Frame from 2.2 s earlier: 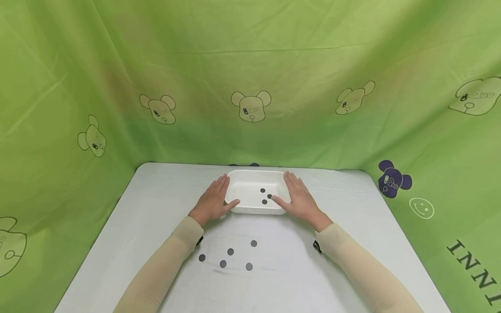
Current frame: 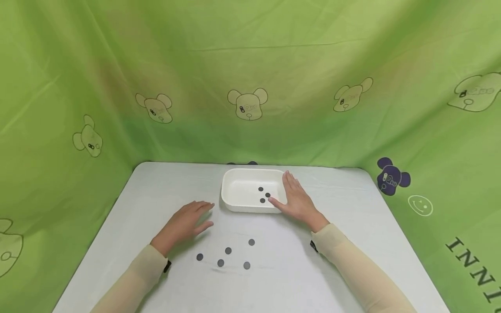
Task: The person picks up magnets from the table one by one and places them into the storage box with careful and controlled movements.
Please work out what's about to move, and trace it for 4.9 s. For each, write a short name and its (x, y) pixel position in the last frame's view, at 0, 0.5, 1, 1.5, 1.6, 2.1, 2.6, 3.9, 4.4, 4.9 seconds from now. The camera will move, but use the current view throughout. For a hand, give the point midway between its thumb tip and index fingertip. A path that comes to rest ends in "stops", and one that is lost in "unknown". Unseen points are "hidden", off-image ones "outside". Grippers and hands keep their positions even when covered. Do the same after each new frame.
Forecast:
dark round magnet: (200, 257) (200, 257) (200, 257) (200, 257) (200, 257) (200, 257) (202, 257) (234, 214) (244, 202) (250, 194)
left hand: (225, 214) (222, 236) (219, 252) (216, 256) (215, 257) (213, 258) (215, 257) (246, 215) (256, 201) (263, 194)

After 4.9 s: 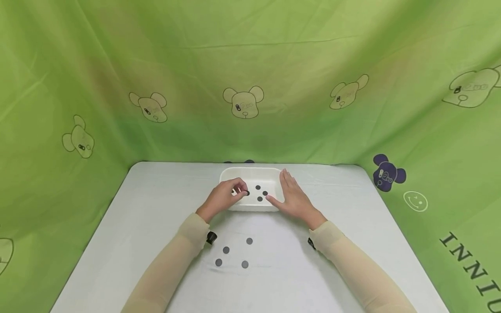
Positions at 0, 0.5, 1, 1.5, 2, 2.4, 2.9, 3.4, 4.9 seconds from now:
left hand: (260, 193) (265, 189) (267, 190) (267, 192) (267, 192) (267, 192) (266, 190) (264, 190) (242, 223)

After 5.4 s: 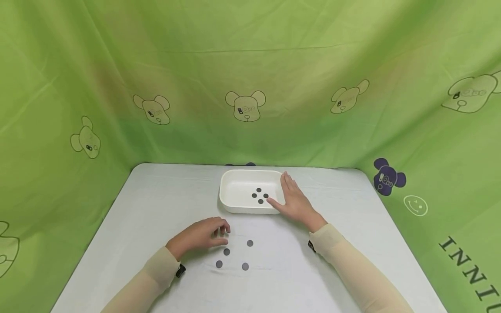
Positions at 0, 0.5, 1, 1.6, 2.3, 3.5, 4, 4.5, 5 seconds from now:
dark round magnet: (226, 252) (226, 252) (226, 252) (227, 252) (226, 252) (228, 252) (236, 237) (241, 219) (243, 207)
left hand: (240, 238) (240, 250) (239, 252) (240, 252) (239, 253) (240, 251) (248, 238) (254, 219) (256, 208)

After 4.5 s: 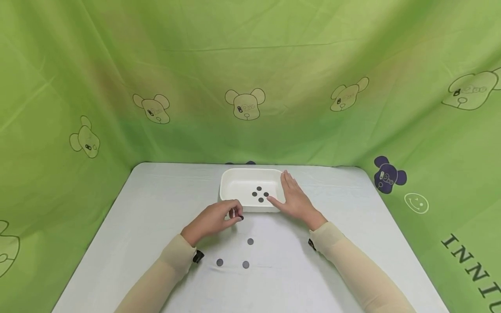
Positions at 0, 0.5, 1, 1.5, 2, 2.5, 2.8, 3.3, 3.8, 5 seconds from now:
dark round magnet: (241, 217) (243, 206) (243, 196) (245, 191) (246, 190) (248, 189) (248, 186) (247, 186) (245, 186) hidden
left hand: (254, 218) (256, 206) (256, 196) (258, 191) (259, 191) (262, 189) (261, 186) (259, 187) (258, 186) (263, 185)

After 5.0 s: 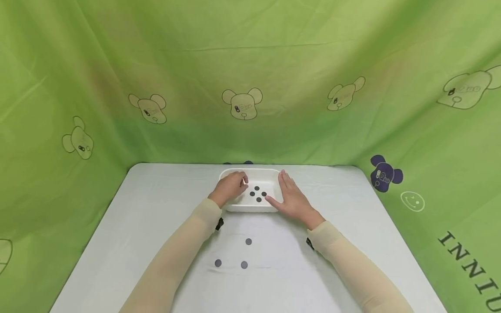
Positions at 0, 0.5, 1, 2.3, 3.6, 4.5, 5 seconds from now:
left hand: (260, 185) (256, 191) (245, 208) (231, 260) (230, 263) (230, 267) (232, 262)

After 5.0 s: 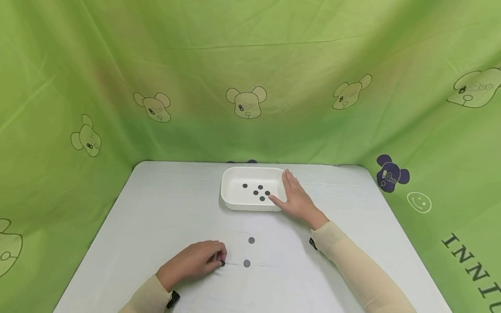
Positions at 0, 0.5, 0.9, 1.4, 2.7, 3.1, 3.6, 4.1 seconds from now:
dark round magnet: (222, 263) (222, 247) (223, 233) (228, 211) (241, 188) stops
left hand: (235, 261) (235, 246) (235, 233) (239, 212) (253, 188) stops

